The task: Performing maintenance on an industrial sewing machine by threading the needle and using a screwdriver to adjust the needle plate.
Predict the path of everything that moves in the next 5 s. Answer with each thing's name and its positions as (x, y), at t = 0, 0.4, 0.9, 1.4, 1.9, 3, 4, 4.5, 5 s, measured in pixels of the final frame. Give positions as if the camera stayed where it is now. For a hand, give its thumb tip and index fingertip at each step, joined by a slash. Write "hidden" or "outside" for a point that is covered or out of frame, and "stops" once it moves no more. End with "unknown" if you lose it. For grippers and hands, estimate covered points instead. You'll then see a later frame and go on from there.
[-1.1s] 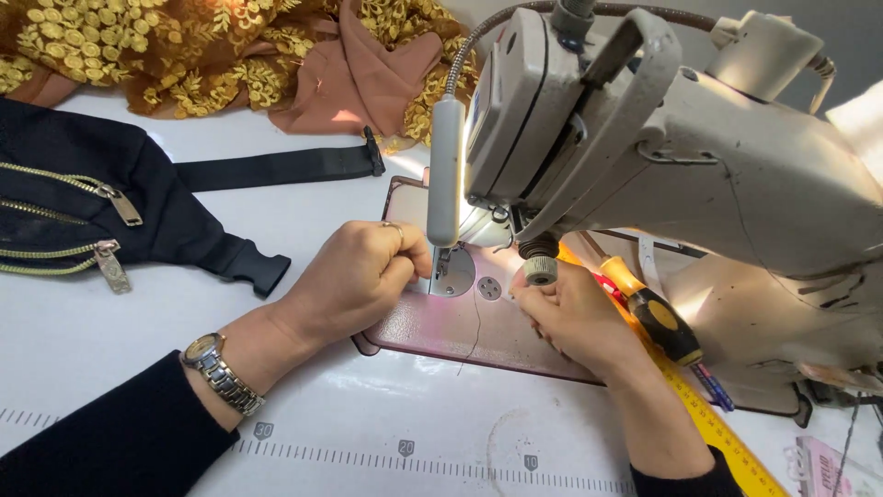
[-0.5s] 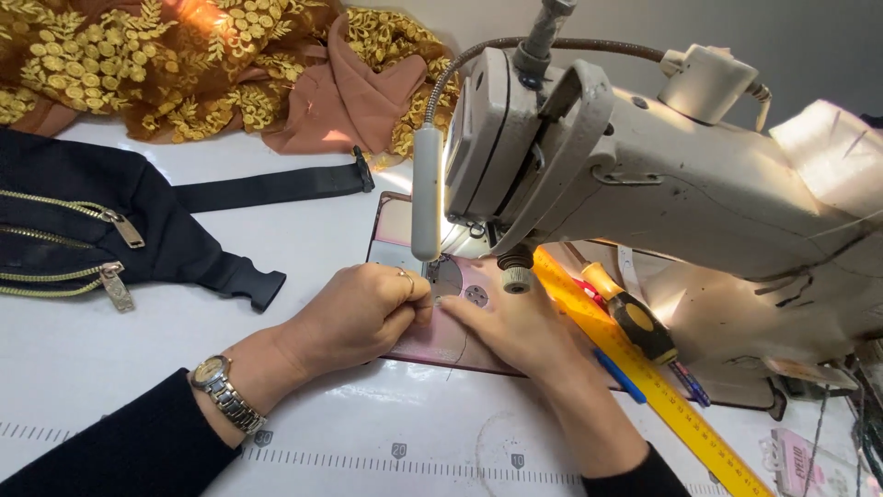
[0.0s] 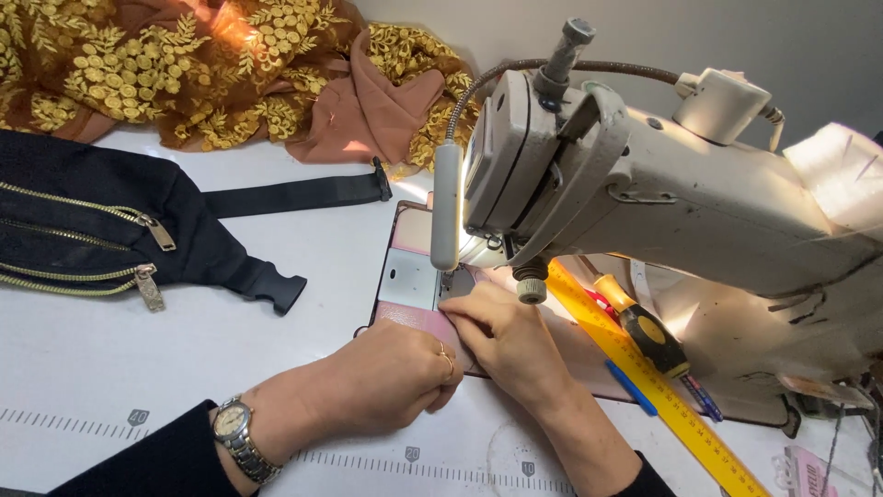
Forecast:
black waist bag with gold zippers: (83, 218) (83, 218) (83, 218) (83, 218) outside (228, 271) (248, 275) stops
left hand: (424, 385)/(424, 406) (423, 404)/(438, 411) (226, 208)/(239, 215) (222, 258)/(241, 244) (237, 286)/(246, 263) (438, 328)/(428, 302) (422, 330)/(432, 321) (424, 327)/(426, 329) (420, 333)/(433, 326)
right hand: (456, 314)/(443, 311) (575, 289)/(557, 276) (440, 367)/(447, 377) (476, 336)/(479, 343) (432, 347)/(438, 361) (472, 344)/(469, 315) stops

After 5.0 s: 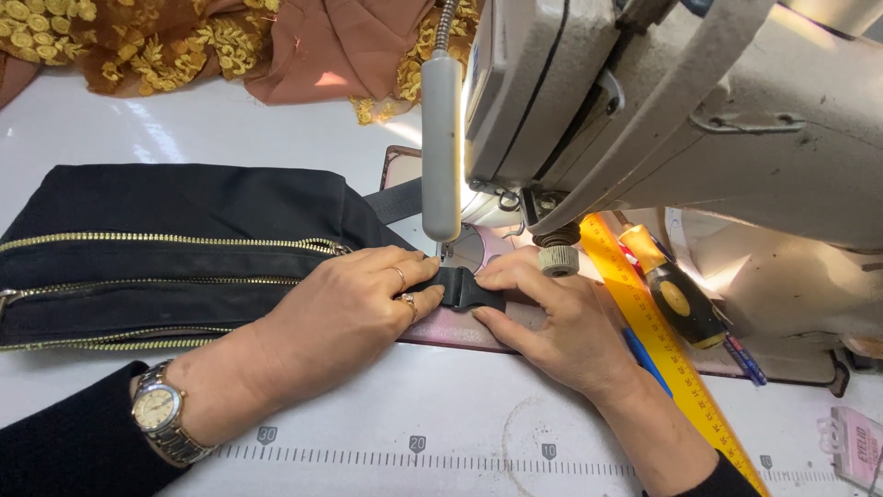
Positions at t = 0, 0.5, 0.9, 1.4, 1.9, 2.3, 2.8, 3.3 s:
left hand: (420, 303)/(435, 293) (426, 282)/(437, 274) (425, 274)/(437, 269) (427, 271)/(433, 270) (427, 268)/(433, 270) (427, 271)/(430, 274) (427, 271)/(430, 274) (427, 266)/(414, 281)
right hand: (479, 314)/(478, 286) (481, 289)/(478, 263) (480, 279)/(479, 252) stops

